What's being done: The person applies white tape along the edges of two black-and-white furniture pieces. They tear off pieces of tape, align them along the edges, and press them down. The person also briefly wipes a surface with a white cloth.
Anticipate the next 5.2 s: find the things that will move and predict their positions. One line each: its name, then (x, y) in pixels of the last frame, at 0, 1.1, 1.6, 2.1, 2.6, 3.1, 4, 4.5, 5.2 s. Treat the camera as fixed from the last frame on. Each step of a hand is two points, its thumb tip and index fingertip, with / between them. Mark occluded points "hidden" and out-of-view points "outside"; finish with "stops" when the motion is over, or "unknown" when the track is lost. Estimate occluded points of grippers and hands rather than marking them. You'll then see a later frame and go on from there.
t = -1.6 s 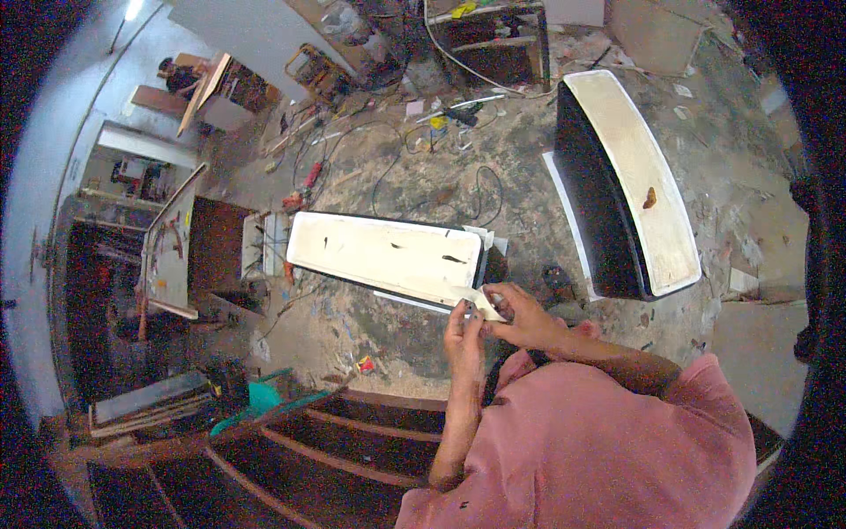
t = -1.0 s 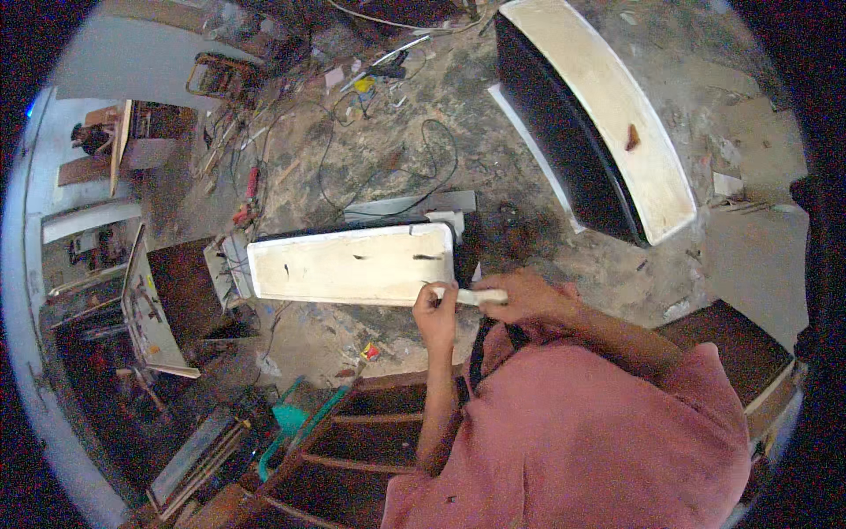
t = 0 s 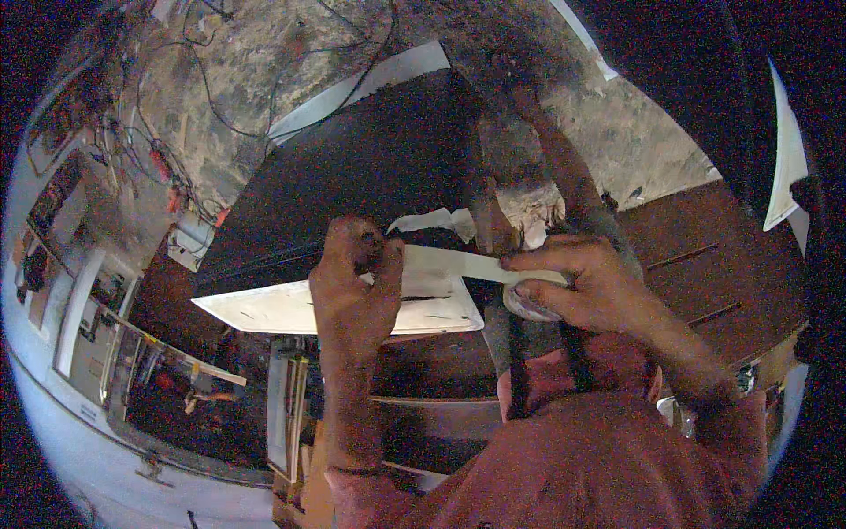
roll of white masking tape: (535, 296) (566, 276) (567, 271) (562, 267) (561, 269) (557, 269) (528, 279) (535, 281) (535, 282)
left hand: (392, 246)/(372, 241) (399, 237)/(376, 228) (400, 234)/(378, 233) (395, 230)/(373, 230) (391, 231)/(369, 230) (391, 227)/(369, 230) (381, 232)/(363, 227) (398, 237)/(375, 233) (386, 240)/(361, 226)
right hand: (524, 295)/(512, 268) (555, 280)/(540, 257) (560, 273)/(546, 253) (552, 275)/(539, 255) (552, 276)/(538, 255) (546, 278)/(531, 257) (516, 293)/(502, 274) (527, 294)/(510, 272) (527, 292)/(513, 274)

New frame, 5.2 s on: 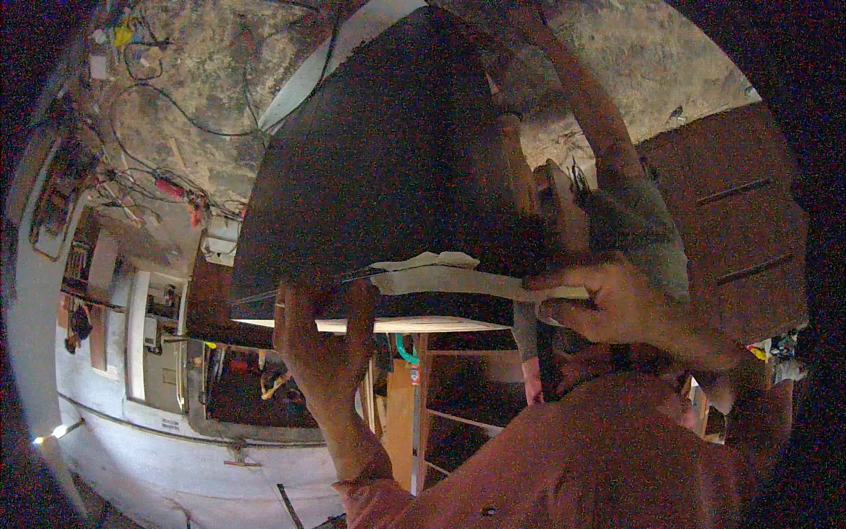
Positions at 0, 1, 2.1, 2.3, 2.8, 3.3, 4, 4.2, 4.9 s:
roll of white masking tape: (562, 299) (545, 319) (539, 315) (540, 310) (534, 304) (534, 308) (532, 313) (539, 311) (553, 322)
left hand: (374, 287)/(341, 281) (466, 328)/(452, 294) (475, 330)/(469, 282) (473, 323)/(466, 275) (470, 317)/(459, 273) (469, 324)/(459, 281) (530, 340)/(503, 308) (541, 322)/(509, 293) (550, 314)/(520, 291)
right hand: (551, 312)/(535, 288) (538, 328)/(517, 306) (528, 307)/(517, 289) (522, 303)/(520, 294) (518, 302)/(517, 292) (517, 301)/(516, 288) (526, 304)/(519, 297) (525, 300)/(516, 295) (513, 268)/(520, 250)

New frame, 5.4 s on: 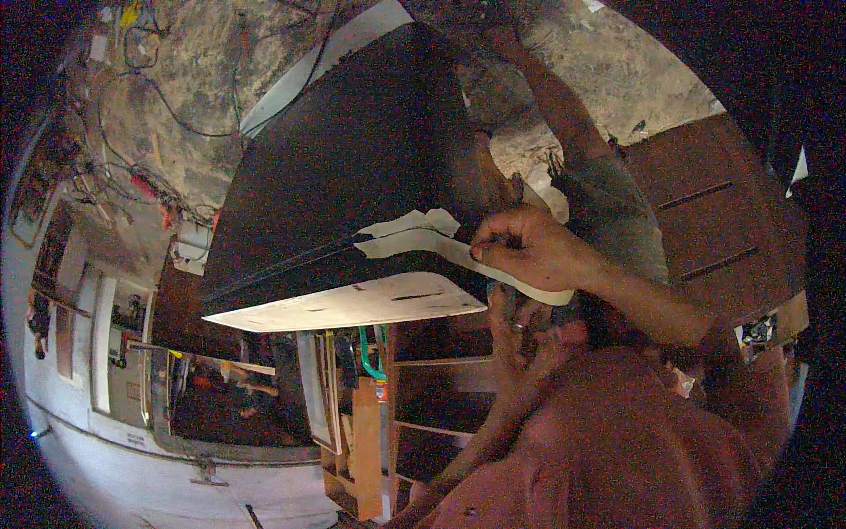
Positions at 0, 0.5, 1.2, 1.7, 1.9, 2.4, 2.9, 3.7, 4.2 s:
roll of white masking tape: (550, 295) (556, 293) (606, 282) (636, 274) (649, 267) (695, 230) (704, 199) (691, 311) (564, 363)
left hand: (554, 330)/(504, 288) (464, 297)/(452, 247) (450, 279)/(447, 239) (463, 256)/(424, 238) (480, 242)/(432, 223) (467, 347)/(421, 359) (559, 302)/(557, 297) (597, 341)/(575, 326) (569, 369)/(535, 331)
right hand: (476, 255)/(477, 256) (477, 255)/(476, 251) (477, 324)/(464, 301) (581, 227)/(578, 229) (592, 222)/(592, 225) (667, 155)/(657, 155) (682, 154)/(672, 146) (659, 276)/(658, 267) (526, 318)/(515, 307)

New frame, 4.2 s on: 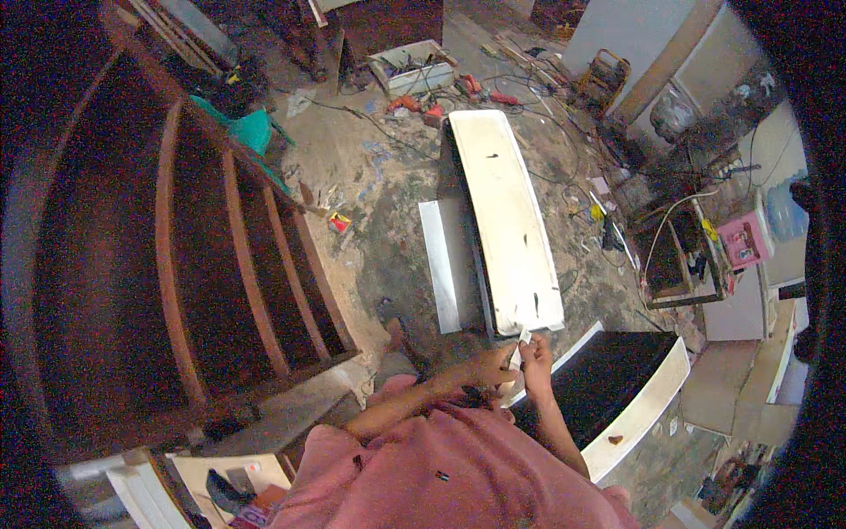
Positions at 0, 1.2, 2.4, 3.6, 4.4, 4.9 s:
roll of white masking tape: (513, 372) hidden outside outside stops
left hand: (515, 375)/(516, 350) (384, 363)/(374, 371) outside outside/(532, 528) outside outside
right hand: (520, 344)/(523, 338) (337, 251)/(337, 250) outside outside outside (472, 501)/(469, 489)

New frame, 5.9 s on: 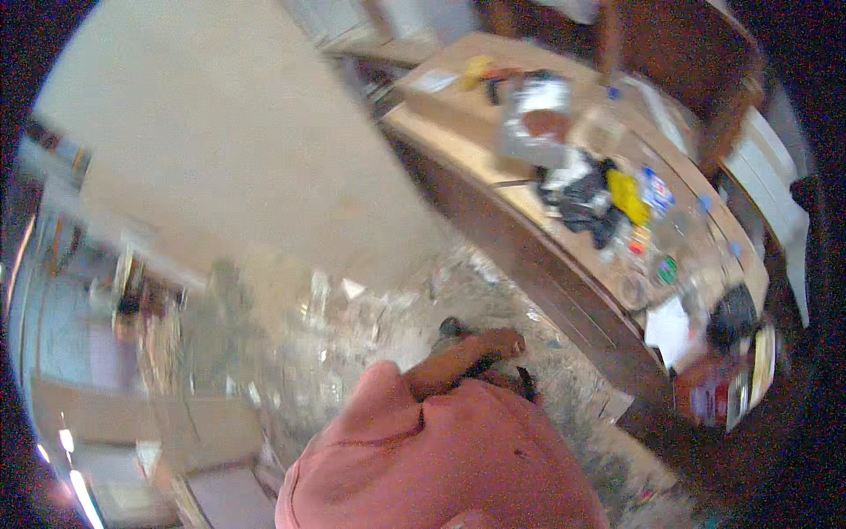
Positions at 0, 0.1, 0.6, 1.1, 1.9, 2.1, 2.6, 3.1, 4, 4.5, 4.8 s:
white cloth: hidden hidden (321, 282) (321, 282) (321, 282) (321, 282) (321, 282) (321, 282) (310, 276) (256, 326) (228, 370)
left hand: (515, 350)/(520, 342) (488, 328)/(488, 321) (394, 369)/(395, 372) (371, 362)/(372, 362) (382, 396)/(387, 399) (362, 409)/(365, 412) (302, 417)/(307, 417) (311, 369)/(319, 373) (286, 342)/(291, 345) (275, 330)/(276, 347) (253, 365)/(242, 386)
right hand: (589, 444)/(581, 442) (598, 422)/(589, 422) (543, 335)/(541, 338) (480, 283)/(482, 284) (419, 261)/(422, 261) (362, 283)/(364, 282) (316, 279)/(322, 279) (322, 270)/(326, 267) (317, 273)/(321, 269) (258, 322)/(264, 323) (224, 362)/(228, 364)

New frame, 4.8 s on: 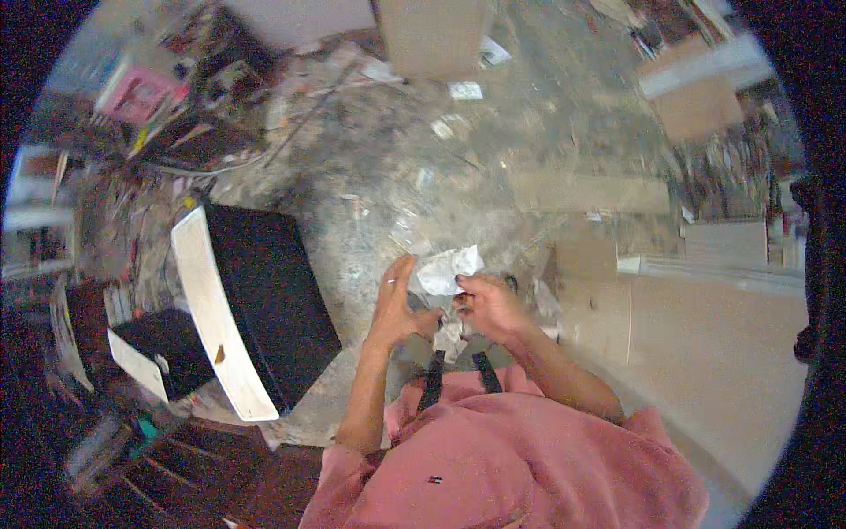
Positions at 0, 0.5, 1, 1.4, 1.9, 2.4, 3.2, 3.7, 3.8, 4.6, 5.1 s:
white cloth: (447, 272) (392, 259) (419, 267) (394, 328) (325, 379) (299, 416) (315, 470) (355, 521) (360, 526) outside outside
left hand: (436, 310)/(412, 258) (406, 290)/(386, 262) (435, 309)/(419, 284) (412, 354)/(399, 338) (337, 406)/(325, 392) (305, 441)/(292, 436) (327, 476)/(322, 483) (364, 525)/(368, 528) outside outside outside
right hand: (464, 280)/(457, 284) (416, 232)/(400, 246) (443, 253)/(426, 219) (401, 314)/(371, 302) (309, 370)/(303, 366) (272, 398)/(284, 402) (315, 473)/(313, 470) (359, 522)/(359, 517) (364, 525)/(365, 520) outside outside

